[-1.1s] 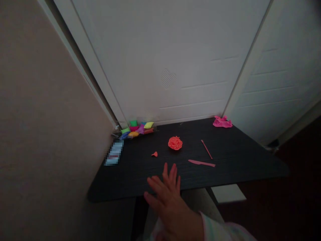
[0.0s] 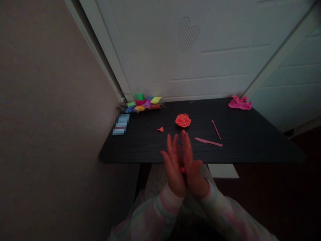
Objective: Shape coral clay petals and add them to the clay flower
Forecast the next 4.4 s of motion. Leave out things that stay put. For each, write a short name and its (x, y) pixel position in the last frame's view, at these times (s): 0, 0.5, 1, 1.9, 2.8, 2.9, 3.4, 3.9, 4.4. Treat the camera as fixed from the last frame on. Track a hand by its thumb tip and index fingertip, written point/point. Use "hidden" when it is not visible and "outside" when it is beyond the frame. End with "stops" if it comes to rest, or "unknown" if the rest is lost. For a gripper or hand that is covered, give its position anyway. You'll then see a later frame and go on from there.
round coral clay piece: (183, 171) hidden hidden hidden (182, 139) stops
left hand: (160, 152)/(169, 136) (169, 150)/(176, 137) (175, 149)/(186, 142) (183, 139)/(188, 132) (168, 139)/(169, 134) (164, 138)/(165, 134) (160, 137)/(163, 133) stops
right hand: (177, 158)/(186, 137) (177, 162)/(186, 138) (173, 158)/(173, 133) (208, 138)/(205, 135) (204, 120)/(199, 117) (188, 118)/(185, 114) (171, 125)/(169, 122) (169, 127)/(170, 122) (172, 121)/(172, 118)

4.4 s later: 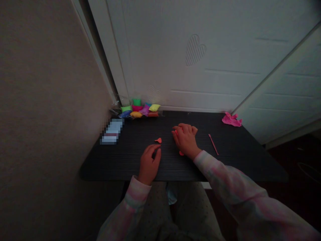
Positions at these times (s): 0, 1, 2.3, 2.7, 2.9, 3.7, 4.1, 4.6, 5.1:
round coral clay piece: (182, 153) hidden (183, 154) (182, 153) (182, 153) (183, 153) (183, 152) (182, 157) (182, 159)
right hand: (173, 132)/(173, 129) (167, 138)/(168, 134) (171, 135)/(170, 132) (169, 136)/(167, 131) (169, 137)/(167, 132) (190, 123)/(187, 120) (183, 152)/(182, 151) (184, 157)/(180, 158) (173, 143)/(173, 135)

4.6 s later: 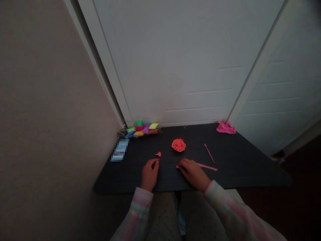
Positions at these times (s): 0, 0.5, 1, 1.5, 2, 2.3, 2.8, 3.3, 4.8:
right hand: (181, 167)/(178, 168) (171, 155)/(171, 148) (166, 159)/(164, 153) (165, 157)/(165, 154) (170, 152)/(169, 149) (178, 146)/(175, 143) (167, 153)/(165, 150) (175, 149)/(174, 143) (170, 152)/(171, 149)

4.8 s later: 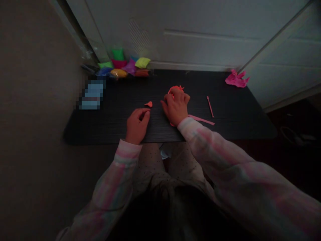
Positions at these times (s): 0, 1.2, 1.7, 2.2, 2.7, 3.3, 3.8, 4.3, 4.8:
right hand: (162, 101)/(164, 98) (165, 99)/(166, 95) (164, 100)/(162, 98) (158, 110)/(153, 106) (161, 108)/(157, 103) (158, 106)/(152, 103) (161, 104)/(156, 99) (158, 107)/(154, 103) (166, 102)/(162, 98)

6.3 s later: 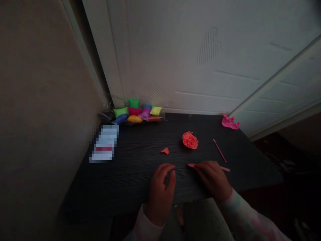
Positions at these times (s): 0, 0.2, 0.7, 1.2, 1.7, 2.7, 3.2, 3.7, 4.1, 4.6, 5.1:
round coral clay piece: (192, 166) (194, 171) (194, 171) (193, 169) (205, 170) (198, 172) (199, 172) (200, 172) (197, 173) stops
left hand: (173, 172)/(177, 168) (173, 174)/(177, 169) (172, 173)/(177, 169) (172, 172)/(175, 168) (193, 173)/(188, 163) (200, 171)/(195, 166) (207, 187)/(200, 168) (195, 168)/(194, 154) (201, 154)/(208, 145) (200, 155)/(208, 146) (191, 146)/(193, 136)
right hand: (198, 170)/(195, 169) (202, 177)/(197, 175) (201, 182)/(191, 172) (195, 174)/(193, 166) (202, 171)/(202, 171) (213, 166)/(206, 161) (217, 166)/(211, 164) stops

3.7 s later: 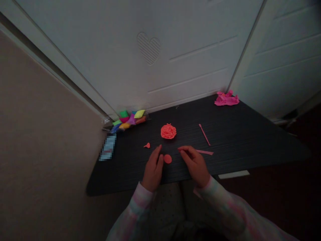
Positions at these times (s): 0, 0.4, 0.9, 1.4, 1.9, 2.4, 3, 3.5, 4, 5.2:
left hand: (162, 156)/(163, 144) (174, 143)/(180, 133) (174, 144)/(181, 134) (162, 138)/(163, 128) (161, 138)/(162, 128) (165, 142)/(170, 132) (163, 144)/(167, 133) (161, 143)/(163, 133) (163, 145)/(165, 134) (160, 145)/(160, 134)

